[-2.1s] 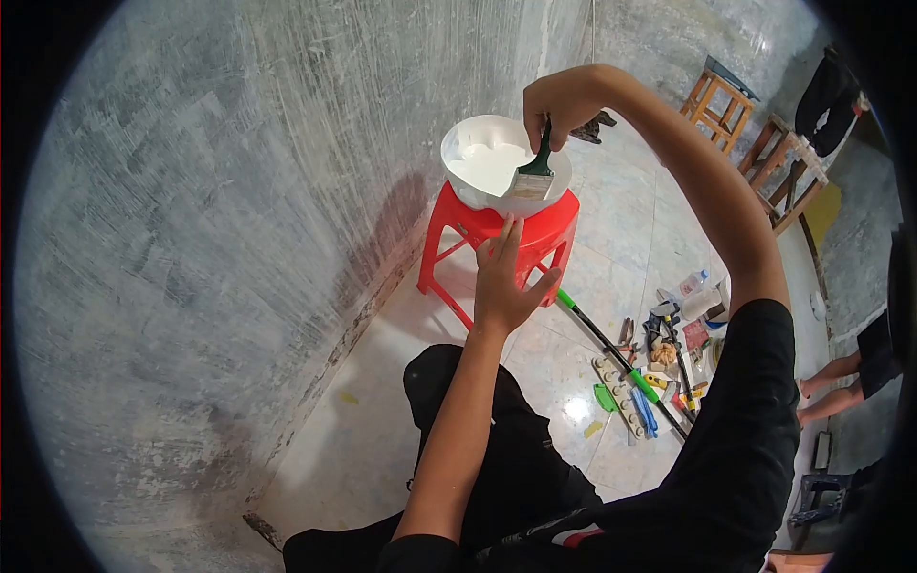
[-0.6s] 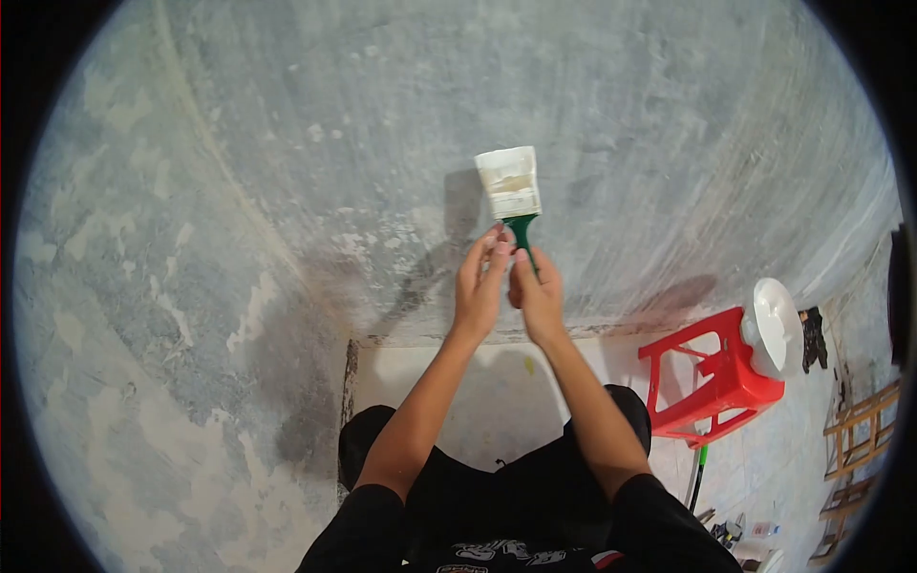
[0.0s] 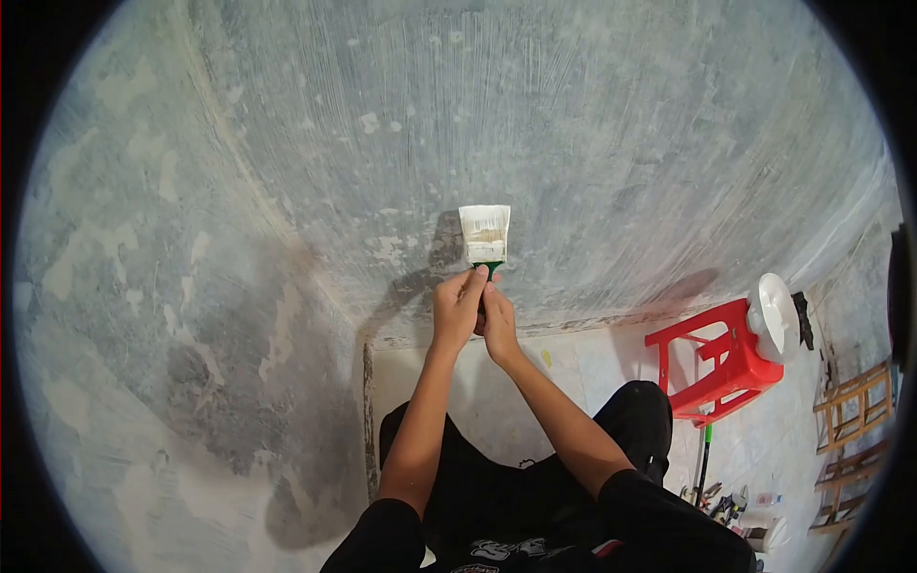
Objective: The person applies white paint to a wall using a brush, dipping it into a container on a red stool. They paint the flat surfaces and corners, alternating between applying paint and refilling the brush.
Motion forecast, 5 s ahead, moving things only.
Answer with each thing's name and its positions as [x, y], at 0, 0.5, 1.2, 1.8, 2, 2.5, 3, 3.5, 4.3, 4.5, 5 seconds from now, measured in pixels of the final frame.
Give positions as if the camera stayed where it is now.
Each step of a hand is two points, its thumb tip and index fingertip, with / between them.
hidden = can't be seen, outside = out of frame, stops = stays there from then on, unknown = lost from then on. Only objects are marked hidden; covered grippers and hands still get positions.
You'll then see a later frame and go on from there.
green-handled paintbrush: [486, 255] [487, 257] [486, 258] [481, 252] [478, 282] [464, 216] [487, 215] [510, 270] [508, 288] [509, 303] [518, 208]
left hand: [483, 269]/[493, 276] [487, 266]/[491, 281] [485, 267]/[488, 285] [481, 264]/[485, 277] [479, 293]/[482, 304] [459, 223]/[465, 245] [489, 224]/[490, 245] [507, 283]/[509, 298] [510, 296]/[510, 312] [506, 312]/[505, 328] [519, 218]/[519, 242]
right hand: [492, 283]/[477, 306] [492, 285]/[476, 306] [485, 286]/[477, 304] [483, 285]/[468, 296] [482, 311]/[469, 321] [456, 245]/[449, 272] [490, 253]/[474, 282] [510, 307]/[495, 313] [511, 314]/[499, 335] [510, 328]/[496, 339] [518, 249]/[496, 274]

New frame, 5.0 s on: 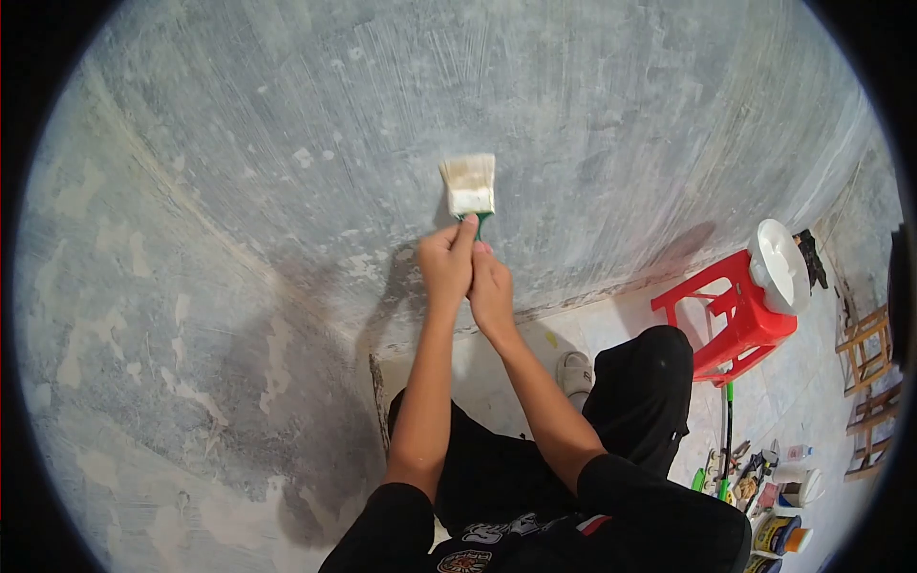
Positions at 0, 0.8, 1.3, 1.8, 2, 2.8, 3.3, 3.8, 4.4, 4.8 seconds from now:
green-handled paintbrush: [471, 205] [458, 291] [425, 267] [447, 315] [428, 273] [419, 291] [437, 319] [426, 293] [410, 274] [434, 300]
left hand: [472, 216]/[479, 239] [472, 309]/[472, 322] [425, 276]/[441, 288] [445, 323]/[463, 336] [425, 287]/[447, 300] [419, 304]/[438, 316] [441, 325]/[449, 341] [427, 301]/[437, 320] [410, 284]/[433, 299] [432, 306]/[443, 321]
right hand: [479, 247]/[462, 276] [470, 328]/[462, 335] [432, 299]/[435, 283] [455, 344]/[455, 333] [436, 312]/[432, 298] [431, 327]/[429, 314] [446, 346]/[448, 343] [435, 318]/[434, 322] [425, 308]/[422, 302] [440, 324]/[438, 327]

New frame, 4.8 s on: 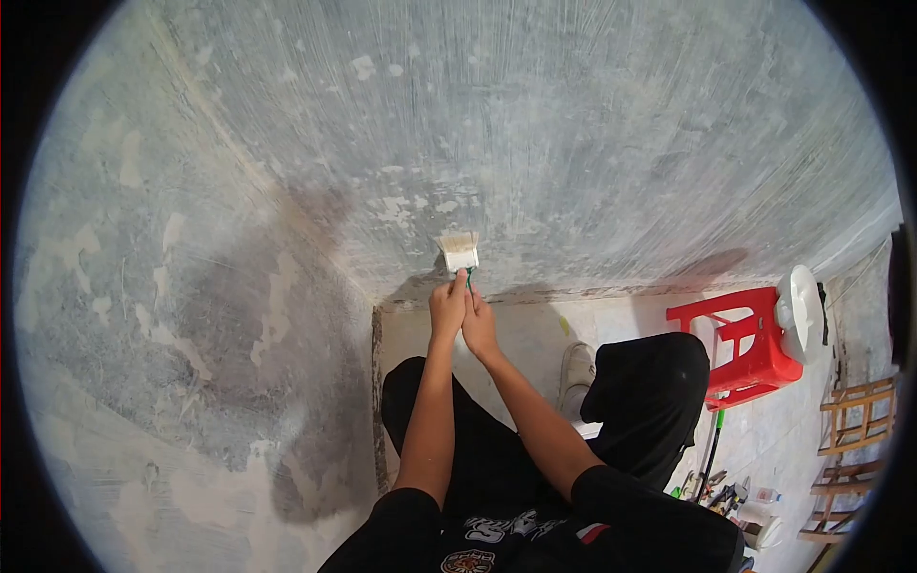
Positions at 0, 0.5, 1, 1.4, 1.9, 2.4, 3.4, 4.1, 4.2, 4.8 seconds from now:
green-handled paintbrush: [463, 262] [459, 271] [445, 219] [456, 276] [427, 213] [455, 283] [437, 270] [451, 296] [452, 289] [458, 255]
left hand: [461, 270]/[468, 288] [474, 293]/[471, 309] [443, 234]/[453, 253] [454, 288]/[457, 308] [426, 229]/[447, 250] [454, 290]/[461, 312] [437, 285]/[458, 304] [454, 300]/[454, 320] [454, 298]/[461, 320] [456, 263]/[464, 283]
right hand: [465, 291]/[460, 292] [473, 311]/[460, 308] [444, 264]/[451, 243] [454, 314]/[457, 302] [438, 258]/[435, 246] [460, 310]/[458, 312] [450, 311]/[452, 295] [457, 321]/[454, 334] [460, 319]/[454, 333] [464, 289]/[461, 281]

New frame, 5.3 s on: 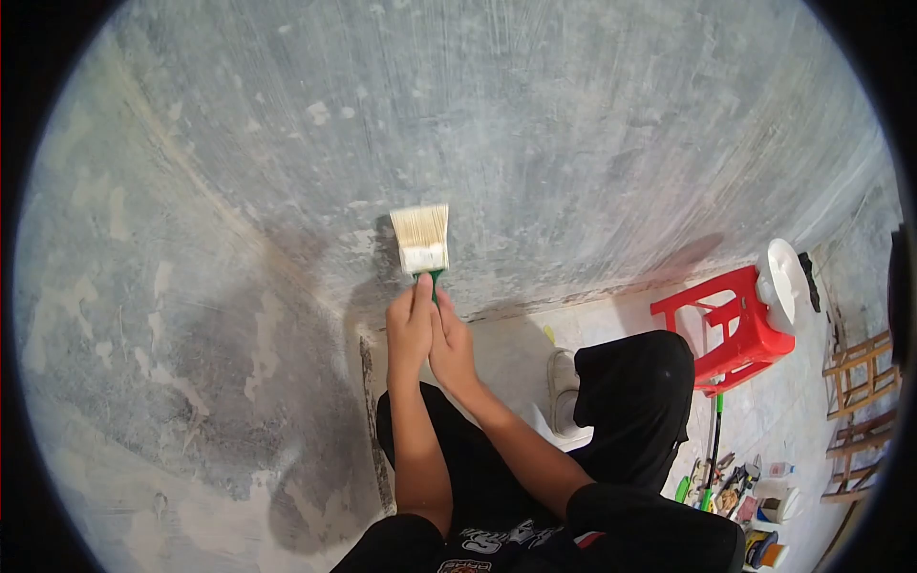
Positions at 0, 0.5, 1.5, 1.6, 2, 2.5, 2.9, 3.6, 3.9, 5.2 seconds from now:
green-handled paintbrush: [424, 262] [461, 295] [813, 288] [807, 295] [803, 309] [801, 313] [811, 313] [811, 319] [814, 320] [807, 314]
left hand: [425, 276]/[443, 301] [460, 299]/[471, 318] [554, 341]/[550, 336] [582, 334]/[578, 329] [748, 348]/[746, 344] [729, 362]/[726, 360] [733, 353]/[729, 351] [731, 358]/[726, 358] [728, 358]/[723, 358] [733, 367]/[726, 365]
right hand: [435, 306]/[428, 303] [471, 316]/[467, 329] [825, 311]/[825, 308] [822, 309]/[823, 306] [811, 309]/[816, 314] [810, 320]/[813, 318] [825, 319]/[829, 323] [820, 313]/[835, 306] [824, 314]/[839, 305] [824, 318]/[816, 307]

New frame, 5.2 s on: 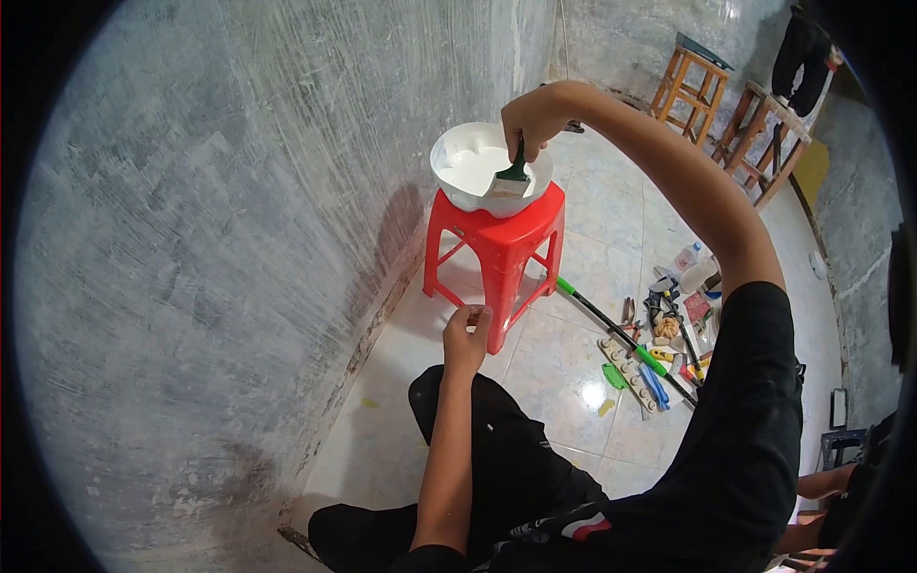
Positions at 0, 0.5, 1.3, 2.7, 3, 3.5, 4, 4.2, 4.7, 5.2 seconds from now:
green-handled paintbrush: [512, 179] [524, 160] [178, 410] [245, 518] [176, 529] [228, 498] [241, 525] [191, 536] [191, 526] [231, 537]
left hand: [487, 310]/[484, 310] [489, 315]/[486, 315] [250, 450]/[252, 428] [252, 522]/[271, 524] [185, 530]/[205, 530] [238, 508]/[252, 504] [246, 522]/[264, 522] [192, 532]/[205, 528] [201, 533]/[215, 526] [235, 534]/[249, 533]
right hand: [535, 159]/[517, 158] [560, 136]/[540, 137] [214, 407]/[197, 394] [262, 530]/[277, 544] [195, 543]/[212, 553] [249, 513]/[252, 515] [254, 536]/[268, 547] [205, 549]/[220, 559] [218, 536]/[233, 544] [242, 546]/[254, 557]

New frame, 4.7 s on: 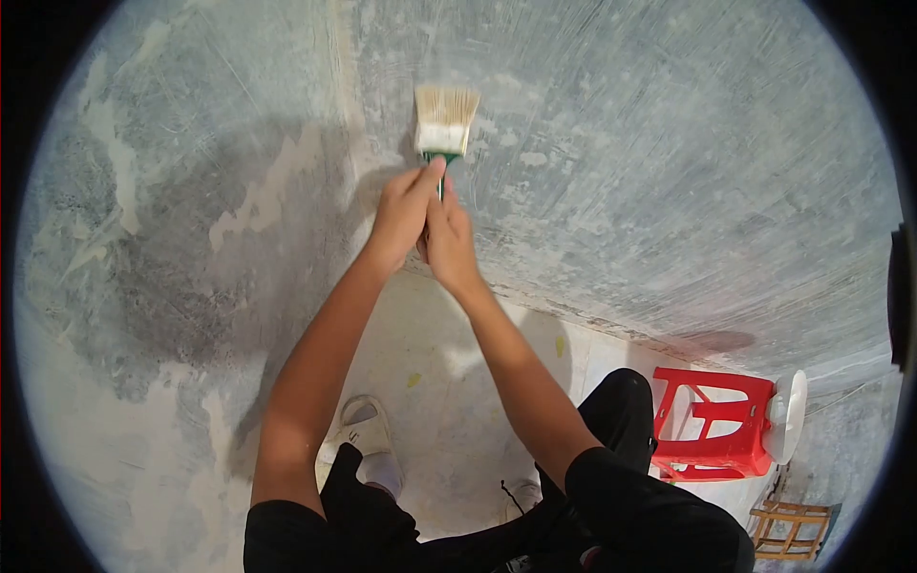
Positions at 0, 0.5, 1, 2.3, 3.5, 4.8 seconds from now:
green-handled paintbrush: [441, 142] [415, 209] [410, 16] outside outside [374, 40]
left hand: [438, 161]/[450, 188] [418, 214]/[422, 238] [407, 29]/[419, 65] outside outside [364, 87]/[390, 113]
right hand: [433, 192]/[420, 220] [408, 231]/[399, 255] [389, 68]/[373, 114] outside outside [373, 108]/[382, 93]

